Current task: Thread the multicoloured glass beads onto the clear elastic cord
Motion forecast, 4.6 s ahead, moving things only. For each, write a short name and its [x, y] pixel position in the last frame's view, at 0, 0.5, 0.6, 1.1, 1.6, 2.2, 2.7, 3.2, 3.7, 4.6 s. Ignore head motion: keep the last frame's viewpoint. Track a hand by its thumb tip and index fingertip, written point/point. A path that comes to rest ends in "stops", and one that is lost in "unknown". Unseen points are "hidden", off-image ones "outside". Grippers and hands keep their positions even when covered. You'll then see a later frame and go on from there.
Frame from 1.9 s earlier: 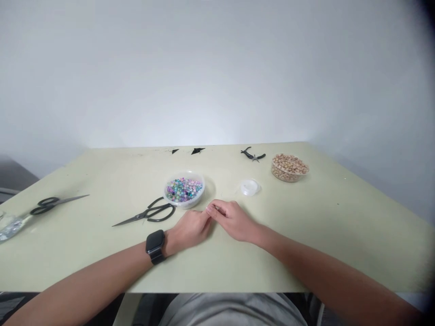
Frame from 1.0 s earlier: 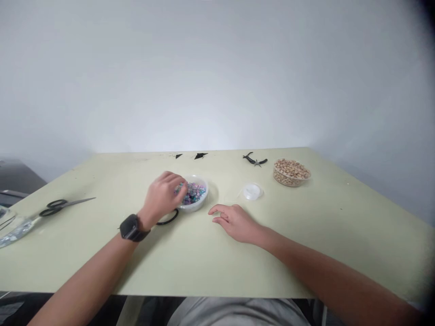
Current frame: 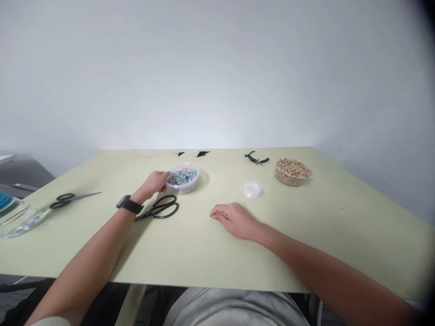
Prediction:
clear plastic tub of multicoloured beads: [184, 182] [181, 177] [179, 177] [178, 176] [183, 178] [187, 178] [191, 175] [195, 172] [194, 169] [195, 176]

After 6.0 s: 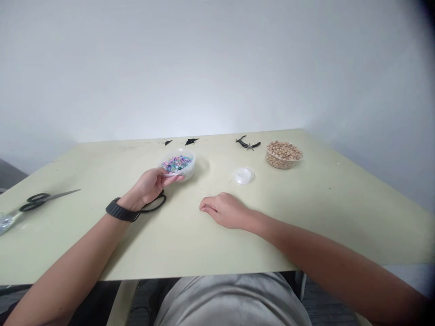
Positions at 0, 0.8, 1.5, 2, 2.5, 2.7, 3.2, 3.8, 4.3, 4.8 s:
left hand: [169, 175]/[176, 169] [165, 172]/[168, 174] [176, 173]/[167, 186] [176, 175]/[177, 181] unknown

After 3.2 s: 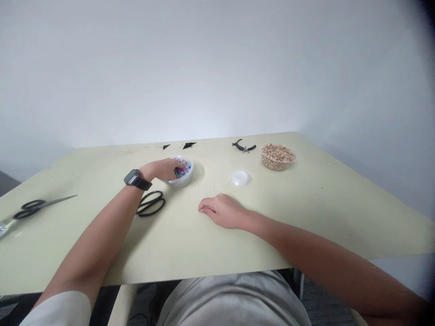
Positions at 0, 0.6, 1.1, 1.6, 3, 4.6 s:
left hand: [173, 178]/[182, 176] [177, 168]/[185, 166] [179, 168]/[186, 161] unknown

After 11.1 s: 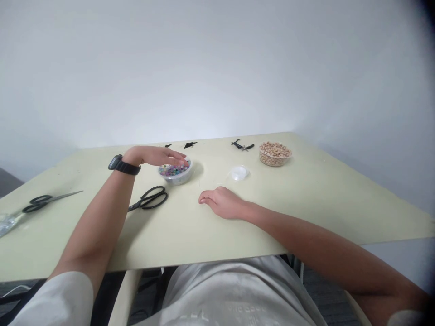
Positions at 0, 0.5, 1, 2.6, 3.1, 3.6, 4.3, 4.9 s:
left hand: [183, 165]/[187, 164] [196, 201]/[197, 200] [201, 212]/[199, 202] [204, 190]/[202, 195] [201, 200]/[203, 198] [224, 216]/[231, 196] [199, 207]/[205, 202] [199, 189]/[199, 192]
right hand: [205, 199]/[200, 204] [207, 196]/[199, 201] [207, 189]/[203, 195] [210, 185]/[209, 192] [195, 209]/[179, 195] [187, 227]/[164, 212] [193, 205]/[180, 188] [203, 190]/[196, 184]

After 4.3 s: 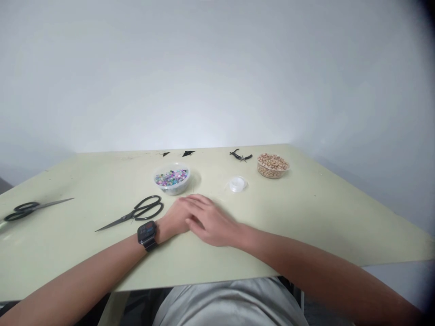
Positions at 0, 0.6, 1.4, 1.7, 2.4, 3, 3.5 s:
clear elastic cord: hidden [198, 200] [200, 197] [200, 197] [198, 195] [195, 193] [192, 190]
left hand: [195, 219]/[201, 213] [196, 200]/[196, 203] [196, 198]/[198, 201] [196, 198]/[196, 201] [194, 193]/[193, 197] [187, 190]/[186, 193] [176, 182]/[175, 183]
right hand: [189, 218]/[176, 200] [201, 202]/[194, 196] [203, 199]/[195, 195] [204, 200]/[195, 193] [205, 201]/[194, 191] [204, 200]/[196, 184] [204, 199]/[195, 185]

